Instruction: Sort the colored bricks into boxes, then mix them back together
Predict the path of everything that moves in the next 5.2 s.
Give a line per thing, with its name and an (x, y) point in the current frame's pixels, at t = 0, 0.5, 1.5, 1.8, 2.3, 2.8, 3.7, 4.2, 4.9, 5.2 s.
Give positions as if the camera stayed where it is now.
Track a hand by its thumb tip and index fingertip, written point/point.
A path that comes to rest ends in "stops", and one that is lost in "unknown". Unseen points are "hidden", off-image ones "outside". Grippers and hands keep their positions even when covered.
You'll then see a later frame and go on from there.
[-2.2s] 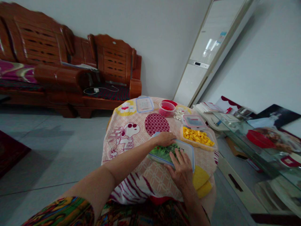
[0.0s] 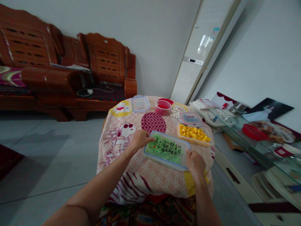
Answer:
lidded clear box of green bricks: (167, 151) (168, 150) (167, 150) (167, 150) (186, 155) (195, 158) (196, 159) (196, 159) (202, 143) (202, 143)
clear box of yellow bricks: (194, 134) (194, 134) (194, 134) (194, 134) (194, 134) (194, 134) (185, 131) (169, 131) (157, 140) (156, 143)
left hand: (155, 138)/(147, 141) (154, 138)/(148, 141) (154, 138)/(149, 140) (154, 138)/(149, 141) (167, 144)/(161, 149) (170, 143)/(169, 149) (168, 131)/(168, 133) (151, 130)/(151, 133) (136, 139)/(136, 143) (135, 143)/(134, 147)
right hand: (188, 150)/(190, 157) (188, 149)/(188, 156) (189, 148)/(188, 156) (189, 149)/(187, 157) (206, 153)/(202, 163) (214, 150)/(214, 156) unknown

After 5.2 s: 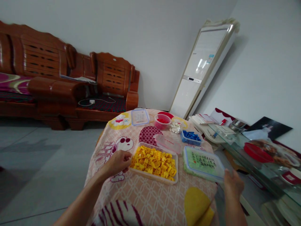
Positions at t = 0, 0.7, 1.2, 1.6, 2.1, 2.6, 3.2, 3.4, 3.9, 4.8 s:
blue-rimmed clear lid with black writing: (140, 117) (140, 117) (140, 117) (139, 115) (133, 116) (155, 148) (156, 161) stops
left hand: (131, 162)/(130, 167) (139, 149)/(143, 143) (140, 130)/(142, 129) (138, 126)/(141, 125) (123, 109)/(123, 106) (134, 137)/(132, 133) (138, 149)/(138, 146) (136, 150)/(136, 148) (135, 151)/(133, 150) (135, 153)/(135, 147)

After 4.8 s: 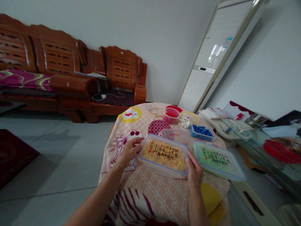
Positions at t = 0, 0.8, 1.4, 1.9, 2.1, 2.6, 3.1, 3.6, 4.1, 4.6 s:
left hand: (144, 145)/(144, 139) (145, 145)/(145, 140) (144, 146)/(148, 138) (164, 150)/(165, 141) (164, 150)/(164, 140) (168, 145)/(165, 141) (168, 144)/(165, 142) (167, 143)/(166, 142) (168, 142)/(169, 143) (171, 144)/(174, 144)
right hand: (188, 159)/(188, 152) (179, 159)/(182, 150) (178, 160)/(180, 151) (176, 160)/(179, 150) (172, 155)/(176, 146) (171, 144)/(172, 144) (159, 170)/(164, 150) (160, 168)/(165, 151) (152, 165)/(163, 149) (151, 165)/(163, 149)

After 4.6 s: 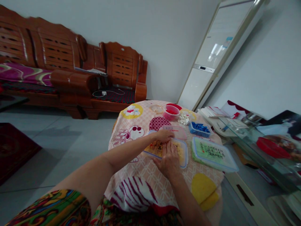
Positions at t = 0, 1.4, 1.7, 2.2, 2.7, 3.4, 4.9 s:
left hand: (171, 139)/(173, 140) (162, 132)/(160, 136) (159, 132)/(156, 136) (159, 133)/(159, 135) (160, 132)/(154, 136) (148, 135)/(146, 137) (149, 137)/(147, 137)
right hand: (152, 157)/(163, 144) (172, 152)/(171, 145) (176, 139)/(175, 140) (175, 138)/(177, 145) (175, 138)/(179, 145) (185, 146)/(184, 141) (185, 156)/(182, 159)

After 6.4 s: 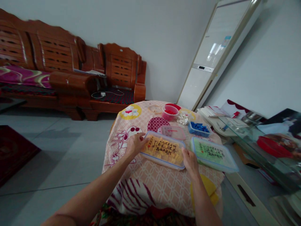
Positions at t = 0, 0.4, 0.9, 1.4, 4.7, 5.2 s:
clear box of yellow bricks: (163, 153) (163, 153) (163, 152) (163, 153) (211, 151) (218, 153)
blue-rimmed clear lid with black writing: (163, 149) (163, 149) (163, 149) (163, 150) (213, 148) (219, 149)
left hand: (148, 138)/(145, 135) (148, 139)/(146, 136) (146, 138)/(146, 136) (144, 138)/(142, 146) (151, 142)/(153, 139) (152, 143)/(154, 141)
right hand: (184, 148)/(183, 157) (183, 148)/(184, 159) (184, 150)/(183, 160) (185, 155)/(184, 154) (235, 155)/(233, 154) (238, 151)/(239, 152)

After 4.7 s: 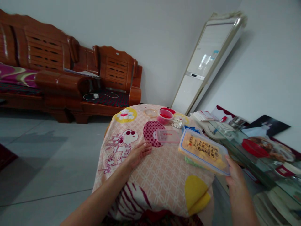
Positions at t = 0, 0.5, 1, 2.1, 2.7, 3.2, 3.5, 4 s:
blue-rimmed clear lid with black writing: (205, 150) (210, 151) stops
small pink-rimmed clear lid: (168, 136) (168, 136) (168, 136) (167, 137) (154, 137) (134, 138) (125, 133) (149, 142)
small clear box of blue bricks: (192, 129) (192, 129) (192, 129) (192, 129) (189, 133) (167, 134) (160, 142) (155, 152)
left hand: (147, 145)/(149, 142) (148, 146)/(150, 144) (148, 147)/(150, 145) (157, 138)/(155, 132) (142, 133)/(142, 130) (120, 131)/(118, 128) (109, 124)/(105, 122) (132, 134)/(130, 131)
right hand: (224, 156)/(222, 155) (226, 153)/(227, 153) (232, 152)/(231, 152) (178, 134)/(179, 132) (176, 132)/(177, 132) (155, 144)/(155, 141) (146, 162)/(148, 153) (177, 154)/(177, 149)

